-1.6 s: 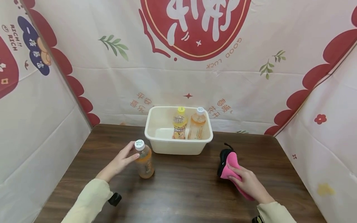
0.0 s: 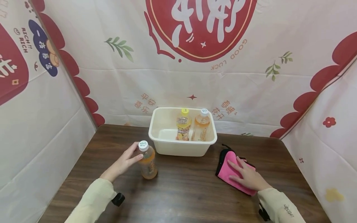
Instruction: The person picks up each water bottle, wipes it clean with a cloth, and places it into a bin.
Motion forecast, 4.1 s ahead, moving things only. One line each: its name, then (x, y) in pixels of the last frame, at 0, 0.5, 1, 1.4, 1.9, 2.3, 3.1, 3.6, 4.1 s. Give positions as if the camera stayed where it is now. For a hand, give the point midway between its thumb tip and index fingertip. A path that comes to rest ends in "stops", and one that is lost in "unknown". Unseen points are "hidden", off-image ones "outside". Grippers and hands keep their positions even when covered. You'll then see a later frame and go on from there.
white-capped bottle of amber drink: (147, 161) (148, 161) (147, 161) (147, 161) (148, 161) (151, 159) (157, 113) (165, 118) (165, 124)
left hand: (149, 149) (150, 150) (150, 150) (150, 151) (151, 150) (153, 145) (159, 100) (171, 105) (171, 112)
right hand: (234, 169) (237, 161) (222, 145) (218, 143) stops

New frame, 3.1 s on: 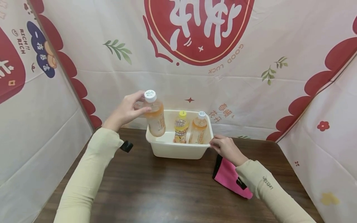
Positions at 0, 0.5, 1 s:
white-capped bottle of amber drink: (155, 115) (162, 120) (163, 126)
left hand: (157, 102) (169, 107) (169, 114)

